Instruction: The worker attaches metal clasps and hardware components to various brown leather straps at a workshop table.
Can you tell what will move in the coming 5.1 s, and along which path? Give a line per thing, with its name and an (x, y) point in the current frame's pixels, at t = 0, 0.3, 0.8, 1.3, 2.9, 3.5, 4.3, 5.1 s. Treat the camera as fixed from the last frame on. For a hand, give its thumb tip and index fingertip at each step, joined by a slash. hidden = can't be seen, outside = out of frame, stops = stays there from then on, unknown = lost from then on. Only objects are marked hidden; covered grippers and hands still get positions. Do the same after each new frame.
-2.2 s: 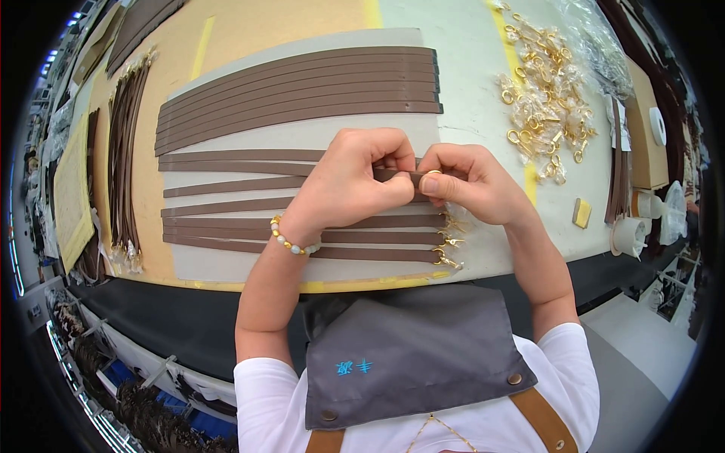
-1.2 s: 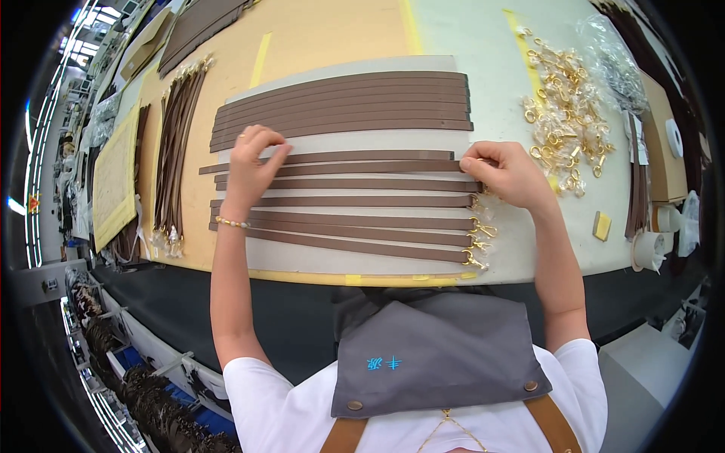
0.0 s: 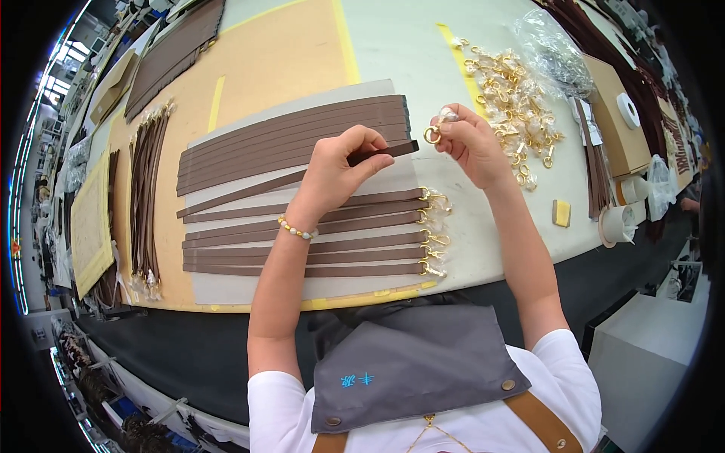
brown leather strap: (291, 178) (292, 180) (296, 185) (296, 183) (298, 193) (300, 187) (305, 186) (289, 188)
gold metal clasp: (437, 129) (431, 132) (401, 163) (403, 177) (404, 183) (412, 180) (422, 174) (422, 174)
gold metal clasp: hidden hidden (460, 122) (460, 122) (460, 122) (460, 122) (463, 122) (430, 140)
left hand: (387, 161)/(377, 152) (388, 159)/(379, 147) (392, 171)/(385, 158) (394, 188)/(395, 174) (393, 199)/(395, 178) (379, 189)/(386, 168) (395, 168)/(390, 163) (376, 157)/(371, 143)
right hand: (439, 128)/(433, 118) (433, 131)/(421, 117) (420, 153)/(410, 142) (420, 176)/(407, 165) (403, 187)/(409, 193) (404, 191)/(411, 192) (461, 119)/(465, 111) (441, 139)/(436, 125)

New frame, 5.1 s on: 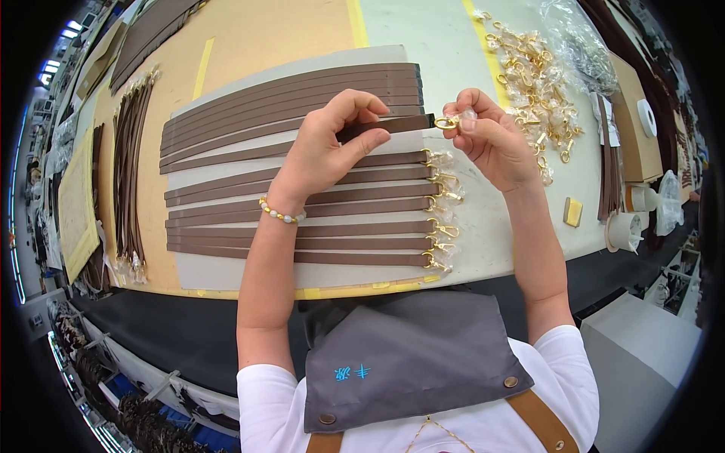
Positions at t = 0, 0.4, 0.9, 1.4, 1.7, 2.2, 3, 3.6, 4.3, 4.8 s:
brown leather strap: (289, 148) (287, 154) (293, 161) (292, 163) (294, 166) (302, 174) (298, 173) (299, 172) (307, 163) (311, 156)
gold metal clasp: (452, 122) (449, 126) (422, 140) (418, 157) (426, 173) (418, 175) (419, 179) (414, 182) (433, 164) (436, 146)
left hand: (385, 134)/(380, 117) (391, 139)/(385, 122) (402, 150)/(400, 132) (402, 166)/(402, 149) (413, 183)/(416, 167) (409, 191)/(404, 168) (407, 188)/(403, 170) (401, 187)/(421, 160) (393, 167)/(403, 151) (392, 137)/(395, 127)
right hand: (463, 121)/(458, 104) (459, 124)/(467, 113) (439, 134)/(431, 120) (442, 156)/(431, 139) (444, 169)/(428, 156) (420, 177)/(425, 180) (418, 181)/(429, 185) (413, 185)/(423, 186) (412, 172)/(418, 179) (483, 119)/(479, 109)

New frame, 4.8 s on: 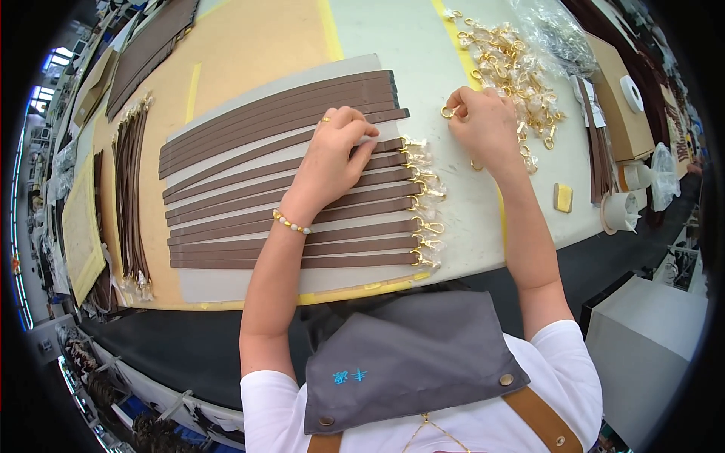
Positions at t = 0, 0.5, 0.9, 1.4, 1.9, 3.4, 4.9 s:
brown leather strap: (287, 165) (269, 170) stops
brown leather strap: (281, 144) (275, 156) (264, 168) (270, 166) (279, 159) (286, 169) (293, 160)
gold metal clasp: (452, 111) (422, 104) (408, 115) (398, 145) (404, 155) (412, 152) (422, 162)
left hand: (371, 142)/(372, 132) (366, 136)/(360, 129) (370, 136)/(366, 118) (388, 156)/(384, 140) (386, 165)/(392, 152) (389, 170)/(386, 154) (379, 167)/(393, 146)
right hand: (461, 115)/(456, 106) (427, 113)/(427, 102) (414, 126)/(410, 109) (424, 138)/(405, 128) (402, 159)/(397, 158) (399, 160)/(402, 167) (393, 167)/(407, 178)

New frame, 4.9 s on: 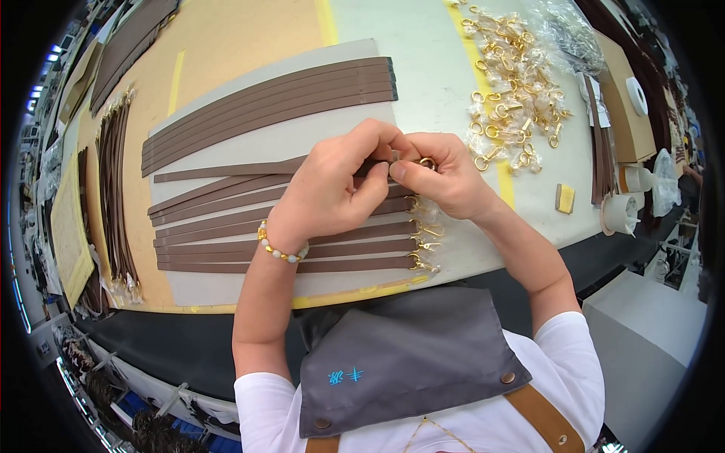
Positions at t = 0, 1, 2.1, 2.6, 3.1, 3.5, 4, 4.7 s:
brown leather strap: (281, 168) (255, 146) (273, 155) stops
brown leather strap: (265, 122) (265, 122) (254, 148) (261, 157) (275, 160) (275, 165) (276, 178) (275, 180)
gold metal clasp: (426, 163) (405, 127) stops
gold metal clasp: hidden (434, 93) (426, 107) (416, 111) (403, 147) (414, 160) stops
left hand: (377, 168)/(395, 145) (362, 127)/(358, 118) (369, 116)/(366, 107) (379, 129)/(371, 111) (390, 160)/(389, 141) (397, 173)/(403, 157) (392, 173)/(387, 155) (394, 176)/(387, 160)
right hand: (393, 167)/(408, 179) (446, 107)/(443, 94) (433, 110)/(436, 110) (428, 114)/(424, 102) (427, 139)/(414, 128) (412, 165)/(404, 161) (405, 160)/(408, 167) (405, 165)/(411, 172)

